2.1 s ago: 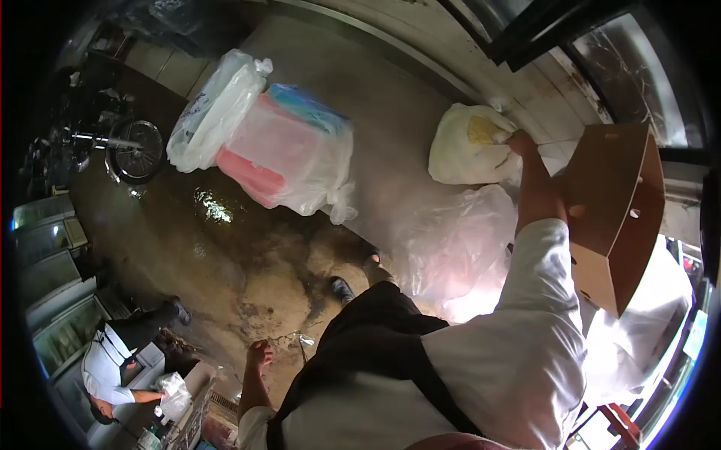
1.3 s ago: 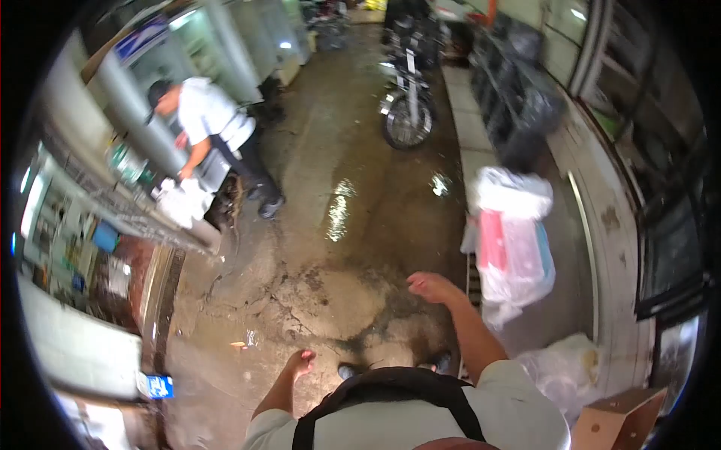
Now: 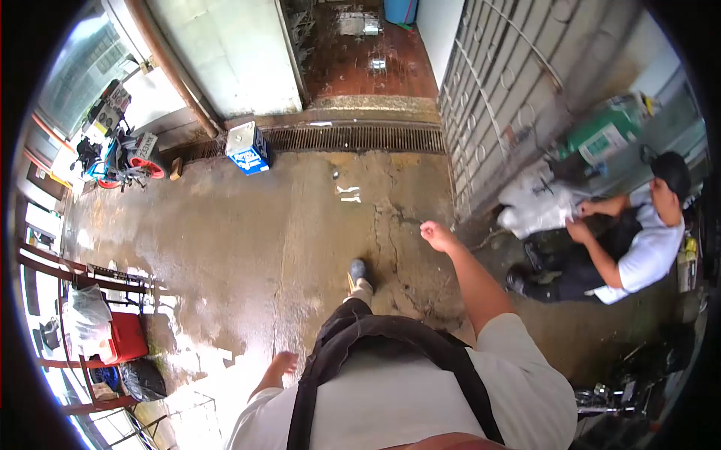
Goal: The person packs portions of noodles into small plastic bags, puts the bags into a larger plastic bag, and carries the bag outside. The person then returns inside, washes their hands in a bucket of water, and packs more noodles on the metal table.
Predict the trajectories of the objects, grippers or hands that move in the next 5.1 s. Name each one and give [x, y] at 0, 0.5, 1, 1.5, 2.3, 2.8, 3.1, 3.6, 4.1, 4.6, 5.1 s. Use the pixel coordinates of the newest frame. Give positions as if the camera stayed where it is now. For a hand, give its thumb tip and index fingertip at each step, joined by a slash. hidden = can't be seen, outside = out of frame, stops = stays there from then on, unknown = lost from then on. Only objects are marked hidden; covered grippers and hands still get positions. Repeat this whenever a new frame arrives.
left hand: [295, 351]/[297, 354] [301, 145]/[299, 148] [327, 109]/[326, 115] [330, 8]/[328, 12] [333, 11]/[336, 12] outside outside outside outside outside outside
right hand: [422, 236]/[423, 231] [460, 236]/[462, 238] [413, 57]/[414, 59] [420, 33]/[423, 39] outside outside outside outside outside outside outside

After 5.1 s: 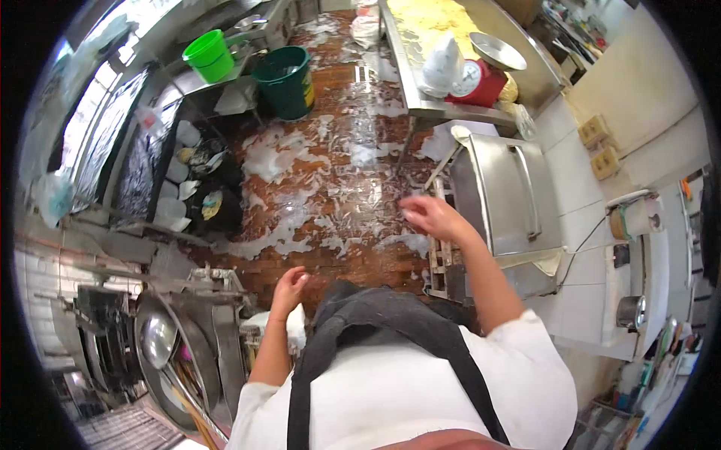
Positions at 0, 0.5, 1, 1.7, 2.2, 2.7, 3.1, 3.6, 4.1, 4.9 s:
small clear plastic bag: hidden hidden [449, 52] outside outside [376, 3] outside outside outside outside
portion of yellow noodles: hidden hidden hidden hidden hidden [437, 18] [446, 14] outside outside outside
left hand: [305, 277]/[303, 270] [295, 154]/[294, 153] [324, 70]/[325, 71] [361, 7]/[365, 13] outside outside outside outside outside outside
right hand: [407, 217]/[406, 206] [431, 70]/[434, 67] [458, 58]/[463, 58] outside outside [435, 18]/[449, 19] [447, 15]/[457, 16] outside outside [425, 5]/[432, 0]

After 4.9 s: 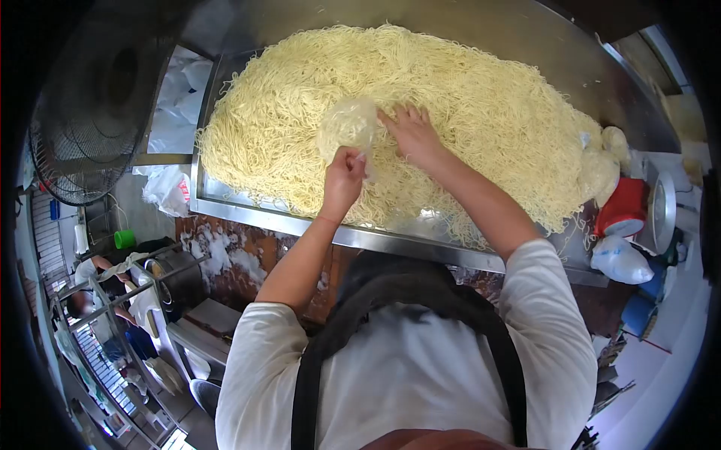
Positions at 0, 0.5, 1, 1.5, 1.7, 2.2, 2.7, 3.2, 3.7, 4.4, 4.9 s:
small clear plastic bag: [347, 130] [339, 136] [355, 137] [207, 124] [287, 124] [328, 137] [322, 142] [317, 149] [322, 133] [312, 151] [284, 158]
portion of yellow noodles: [346, 133] [335, 137] [358, 135] [229, 107] [307, 119] [328, 140] [324, 141] [320, 164] [315, 162] [309, 159] [288, 157]
left hand: [361, 156]/[359, 159] [374, 160]/[367, 151] [339, 137]/[343, 121] [217, 117]/[222, 80] [273, 120]/[282, 86] [341, 165]/[327, 152] [290, 128]/[297, 129] [304, 126]/[309, 130] [305, 114]/[311, 119] [326, 148]/[331, 128] [287, 149]/[286, 121]
right hand: [397, 141]/[379, 112] [348, 124]/[343, 122] [389, 144]/[387, 105] [469, 96]/[466, 88] [497, 102]/[491, 87] [364, 158]/[358, 136] [354, 161]/[346, 130] [324, 143]/[306, 122] [319, 153]/[306, 149] [367, 159]/[369, 121] [402, 114]/[401, 94]

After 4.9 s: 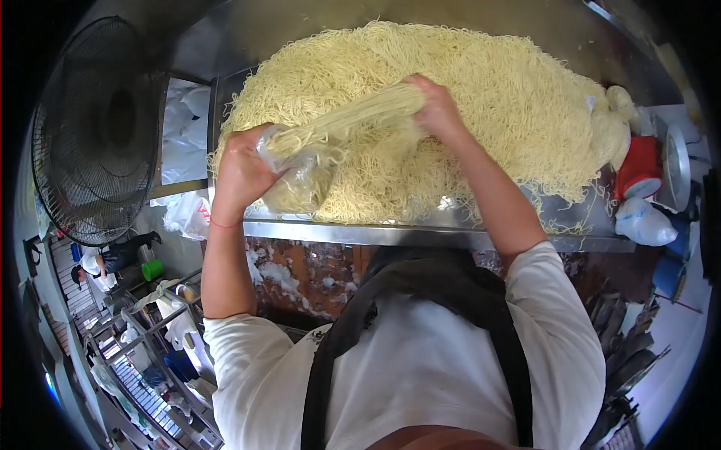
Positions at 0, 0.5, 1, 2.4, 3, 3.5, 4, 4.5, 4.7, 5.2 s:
small clear plastic bag: [295, 171] [326, 149] [320, 162] [328, 151] [634, 196] [696, 206] [700, 214] [704, 227] [675, 243] [584, 238]
portion of yellow noodles: [300, 169] [329, 151] [325, 170] [331, 156] [629, 206] [695, 205] [698, 215] [703, 230] [676, 245] [580, 243]
left hand: [296, 161]/[291, 135] [330, 172]/[314, 154] [282, 146]/[288, 151] [295, 150]/[307, 148] [651, 124]/[645, 131] unknown
right hand: [405, 108]/[400, 88] [469, 116]/[465, 93] [319, 157]/[311, 150] [414, 128]/[432, 95] [663, 192]/[660, 177] unknown

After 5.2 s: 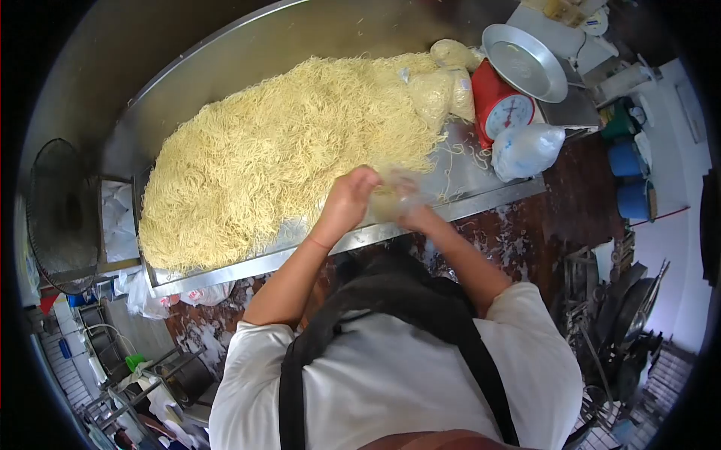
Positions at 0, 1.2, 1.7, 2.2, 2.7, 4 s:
small clear plastic bag: [389, 197] [353, 192] [378, 194] [390, 207] [381, 186] [381, 180]
portion of yellow noodles: [385, 205] [356, 213] [368, 215] [380, 216] [369, 195] [370, 189]
left hand: [369, 177]/[371, 180] [338, 174]/[342, 164] [377, 199]/[376, 188] [384, 203]/[386, 191] [378, 187]/[376, 173] [377, 181]/[374, 169]
right hand: [388, 208]/[387, 181] [343, 180]/[339, 181] [384, 212]/[387, 199] [388, 337]/[388, 337] [360, 403]/[358, 407] [369, 412]/[370, 412]

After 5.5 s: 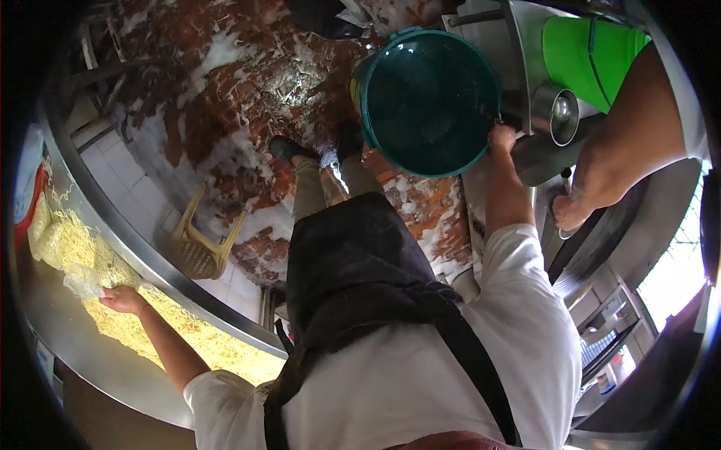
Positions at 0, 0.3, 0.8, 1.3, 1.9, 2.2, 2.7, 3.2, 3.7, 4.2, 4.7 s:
small clear plastic bag: [99, 273] [99, 274] [100, 277] [110, 274] [101, 313] [109, 312] [99, 304] [73, 343] [96, 316] [109, 308] [99, 305]
portion of yellow noodles: [113, 268] [114, 267] [116, 272] [118, 263] [122, 321] [117, 312] [103, 300] [66, 339] [98, 315] [112, 308] [101, 306]
left hand: [101, 287]/[102, 285] [99, 289]/[101, 286] [103, 288]/[101, 286] [111, 291]/[107, 284] [102, 325]/[97, 317] [111, 305]/[103, 302] [100, 326]/[103, 319] [83, 342]/[76, 328] [97, 319]/[97, 316] [110, 310]/[105, 310] [97, 300]/[96, 298]
right hand: [494, 122]/[496, 128] [491, 124]/[498, 128] [493, 114]/[503, 122] [438, 123]/[441, 114] [114, 314]/[102, 308] [105, 326]/[102, 319] [104, 297]/[103, 292] [76, 356]/[77, 357] [89, 319]/[91, 315] [103, 306]/[97, 309] [91, 308]/[90, 310]

